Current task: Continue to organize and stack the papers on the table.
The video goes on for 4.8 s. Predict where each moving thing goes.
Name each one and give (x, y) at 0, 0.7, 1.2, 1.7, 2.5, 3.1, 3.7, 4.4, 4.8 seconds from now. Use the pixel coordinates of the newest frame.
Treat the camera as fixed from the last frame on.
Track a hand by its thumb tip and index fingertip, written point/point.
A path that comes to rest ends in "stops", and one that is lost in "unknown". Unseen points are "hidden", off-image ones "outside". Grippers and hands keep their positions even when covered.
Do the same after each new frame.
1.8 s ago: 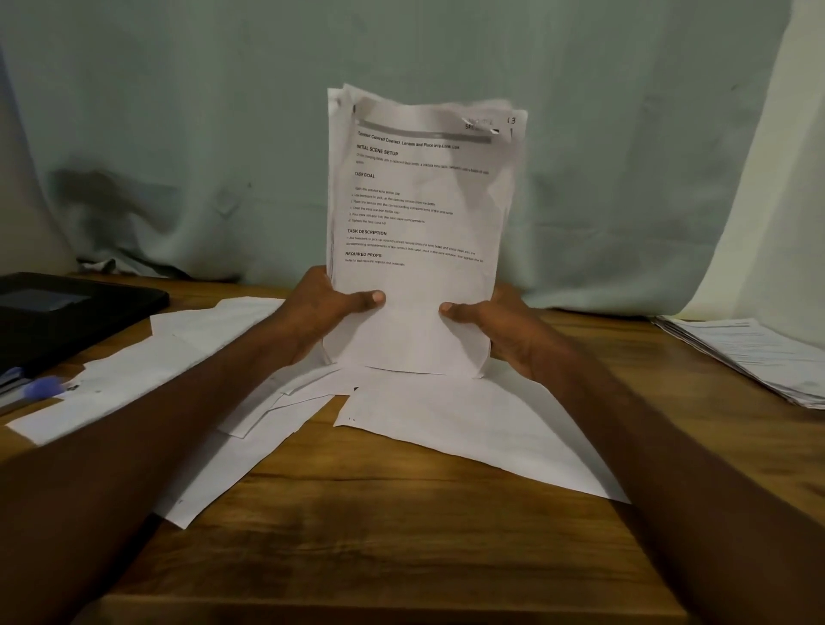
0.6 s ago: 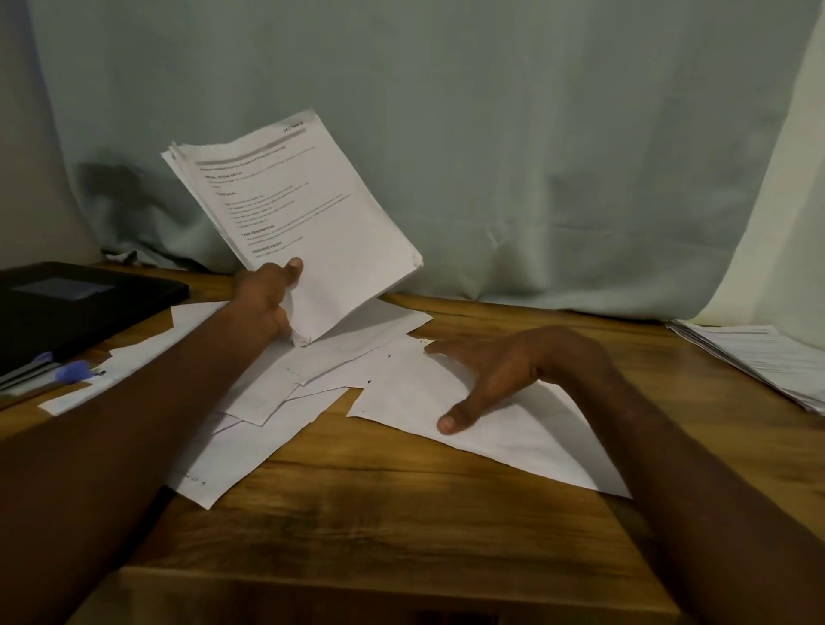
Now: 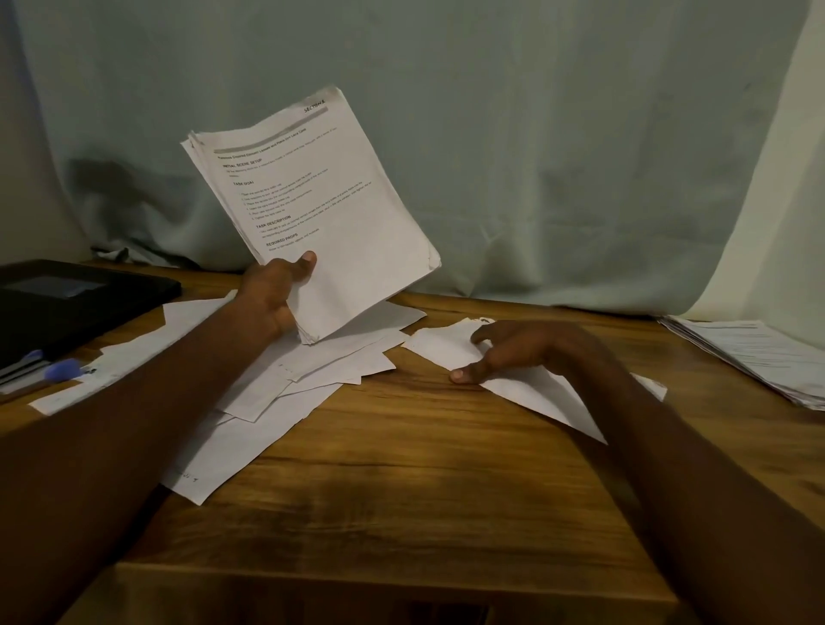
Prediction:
stack of printed papers: (316, 213) (327, 187) (335, 186) (337, 185) (337, 186) (300, 180) (360, 208) (435, 209) (471, 260)
creased sheet with dark bands (Family Photo): (535, 378) (516, 274) (511, 277) (513, 275) (523, 284) (528, 256) (558, 380) stops
left hand: (319, 260)/(304, 247) (330, 244)/(328, 226) (331, 245)/(330, 227) (333, 245)/(329, 226) (333, 244)/(330, 222) (312, 233)/(307, 219) (344, 253)/(335, 237) (392, 209)/(382, 192) (430, 270)/(418, 239)
right hand: (452, 370)/(469, 336) (532, 233)/(498, 243) (529, 237)/(492, 239) (543, 246)/(510, 241) (574, 252)/(560, 249) (538, 221)/(523, 244) (481, 268)/(455, 283) (478, 227)/(476, 219) (507, 298)/(507, 285)

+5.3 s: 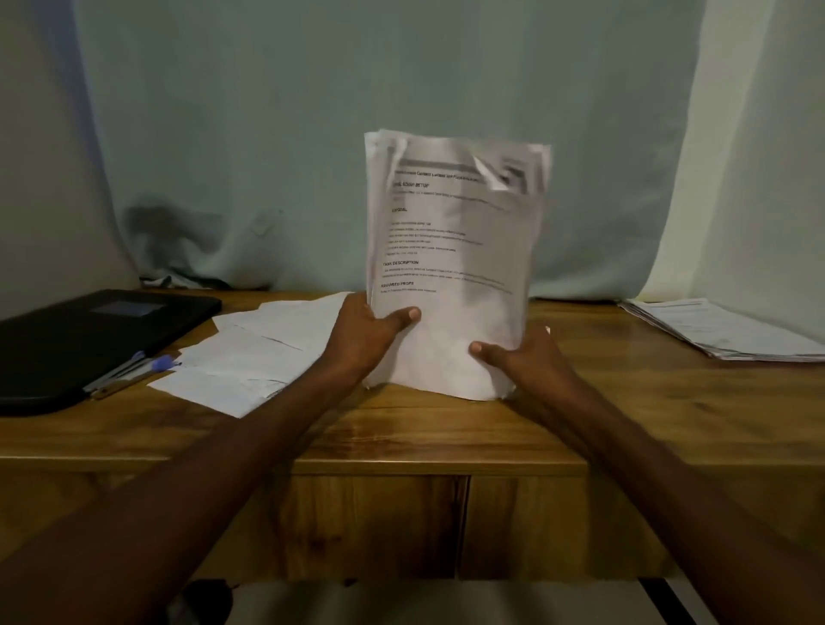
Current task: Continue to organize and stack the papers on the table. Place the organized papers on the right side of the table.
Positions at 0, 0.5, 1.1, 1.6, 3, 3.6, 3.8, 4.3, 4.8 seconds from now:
stack of printed papers: (449, 267) (478, 301) (462, 322) (529, 311) (818, 339) (814, 336) (807, 336) (602, 295) (602, 295)
left hand: (417, 303)/(406, 281) (438, 319)/(428, 301) (415, 210)/(419, 228) (445, 261)/(458, 273) (694, 353)/(691, 331) (698, 353)/(689, 314) (702, 352)/(688, 318) (637, 328)/(642, 276) (418, 310)/(417, 275)
right hand: (472, 342)/(483, 321) (546, 175)/(548, 199) (528, 190)/(522, 214) (581, 297)/(567, 308) outside outside outside (746, 330)/(735, 305) (471, 320)/(466, 306)

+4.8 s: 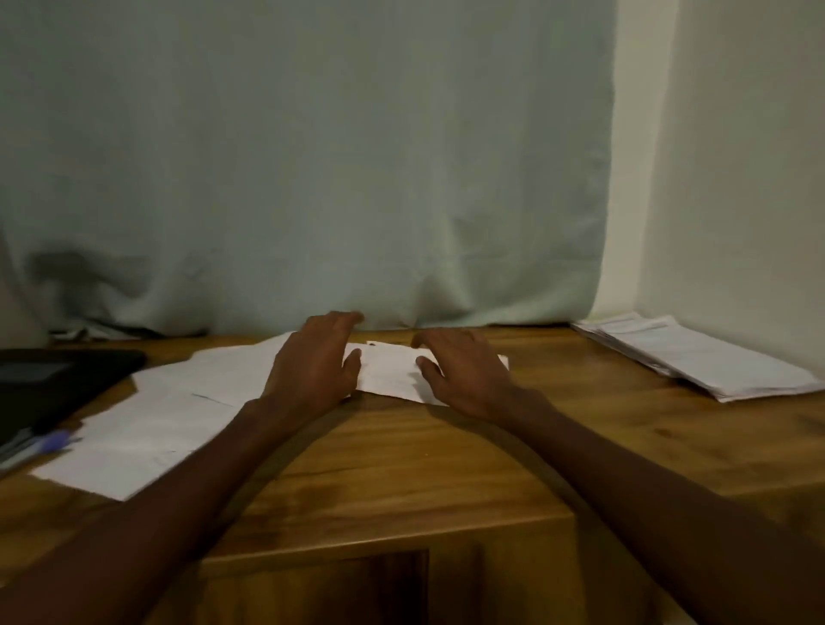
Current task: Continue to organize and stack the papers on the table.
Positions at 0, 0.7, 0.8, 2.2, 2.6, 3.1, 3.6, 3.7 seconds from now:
creased sheet with dark bands (Family Photo): (402, 371) (466, 374) (473, 377) (430, 375) stops
printed sheet with grey header: hidden (288, 366) (288, 366) (358, 300) (360, 298) (411, 318) (452, 261) (438, 207)
left hand: (361, 352)/(359, 314) (308, 385)/(276, 367) (308, 389)/(280, 369) (265, 317)/(274, 307) (276, 324)/(283, 322) (301, 370)/(292, 355) (303, 384)/(292, 365) (303, 384)/(291, 363)
right hand: (419, 358)/(413, 343) (345, 371)/(365, 357) (353, 367)/(375, 355) (409, 313)/(426, 287) (408, 314)/(419, 290) (428, 324)/(438, 320) (451, 291)/(451, 244) (436, 291)/(413, 255)

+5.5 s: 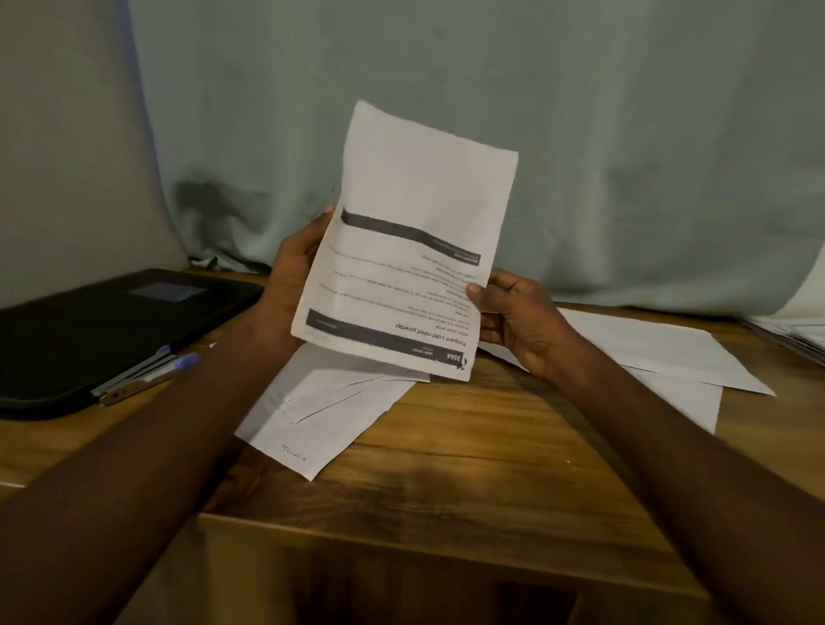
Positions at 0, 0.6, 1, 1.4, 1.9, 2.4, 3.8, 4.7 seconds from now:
printed sheet with two dark bands: (412, 241) (467, 224) (481, 225) (525, 259) (517, 326) (580, 332) stops
white printed sheet: hidden hidden hidden (401, 338) (388, 336) (399, 315) (498, 315) (490, 344)
sheet with dark bands (Quick Wash): hidden hidden hidden hidden hidden (368, 352) (368, 352) (348, 346)
left hand: (346, 216)/(385, 227) (362, 248)/(376, 246) (363, 252)/(377, 252) (413, 326)/(400, 303) (405, 363)/(393, 334) (421, 282)/(407, 305) (322, 292)/(319, 302) (285, 311)/(302, 313)
right hand: (467, 291)/(462, 281) (505, 277)/(503, 265) (524, 271)/(520, 261) (569, 288)/(549, 273) (530, 335)/(519, 320) (454, 291)/(447, 284) (522, 320)/(503, 316) (431, 377)/(393, 353)

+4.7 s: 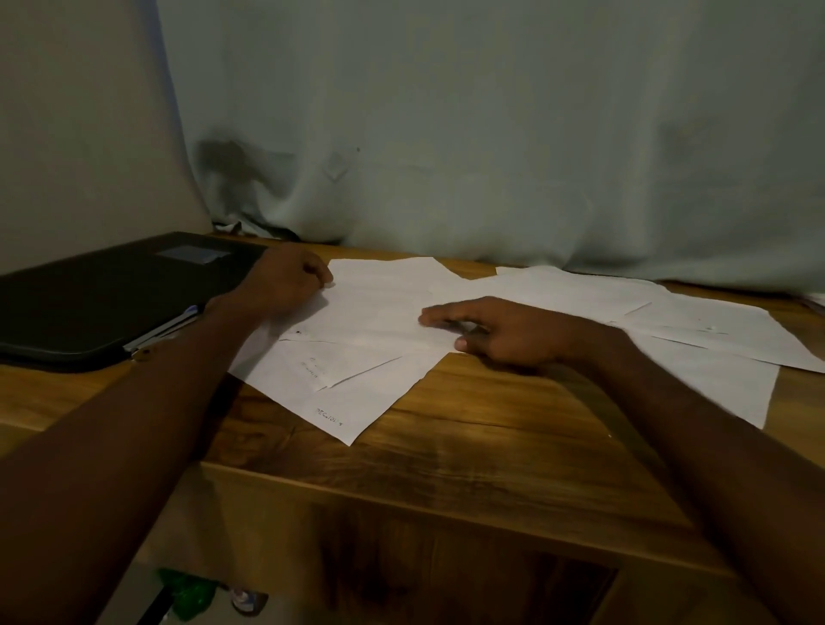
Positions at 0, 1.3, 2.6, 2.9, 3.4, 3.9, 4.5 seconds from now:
sheet with dark bands (Quick Wash): (380, 307) (418, 233) (553, 220) (550, 271) (521, 277) stops
sheet with dark bands (Shoe Rack): (338, 361) (338, 361) (338, 361) (338, 361) (338, 361) (338, 361) (323, 342)
left hand: (311, 275)/(328, 278) (354, 223)/(361, 214) (341, 278)/(343, 278) (330, 294)/(341, 290) (317, 297)/(335, 290) (323, 278)/(329, 275) (323, 254)/(325, 265)
right hand: (461, 345)/(421, 320) (521, 232)/(507, 233) (561, 279)/(541, 252) (520, 327)/(523, 302) (409, 327)/(405, 291) (394, 349)/(383, 323) (383, 352)/(376, 325)

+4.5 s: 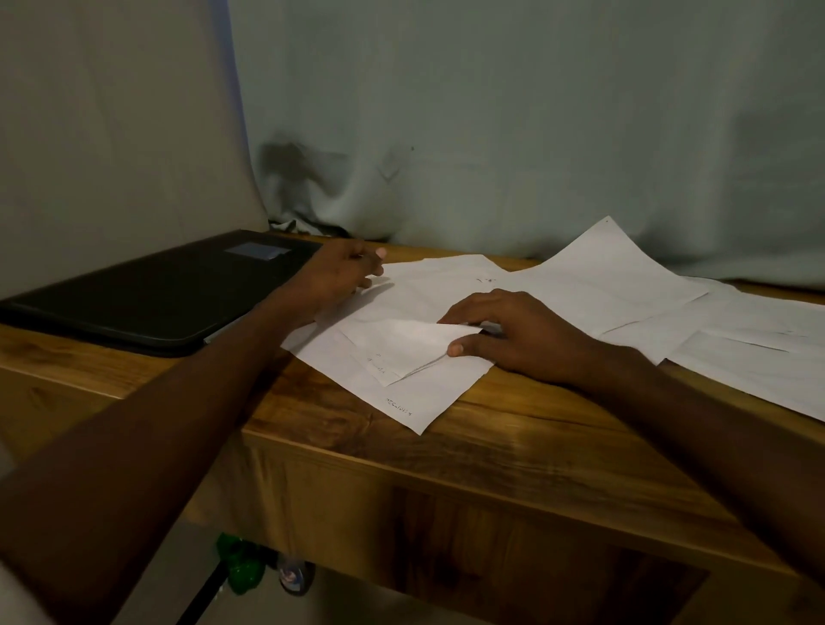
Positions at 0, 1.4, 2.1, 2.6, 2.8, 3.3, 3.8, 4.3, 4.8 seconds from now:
sheet with dark bands (Quick Wash): (603, 280) (603, 280) (603, 280) (603, 280) (603, 280) (603, 280) (678, 284) (690, 264) (679, 197)
sheet with dark bands (Shoe Rack): (412, 335) (448, 219) (554, 208) (520, 254) (507, 252) (459, 270) (467, 261) (465, 253) (458, 218)
left hand: (385, 251)/(384, 262) (375, 218)/(374, 212) (461, 130)/(504, 175) (485, 239)/(481, 219) (472, 235)/(468, 217) (438, 246)/(432, 232) (443, 244)/(441, 227) (437, 235)/(432, 218) (429, 206)/(420, 188)
right hand: (447, 347)/(437, 321) (527, 218)/(524, 212) (620, 199)/(621, 188) (575, 246)/(575, 238) (588, 236)/(574, 244) (602, 348)/(599, 305) (589, 331)/(578, 310) (576, 327)/(575, 328) (691, 198)/(685, 190)

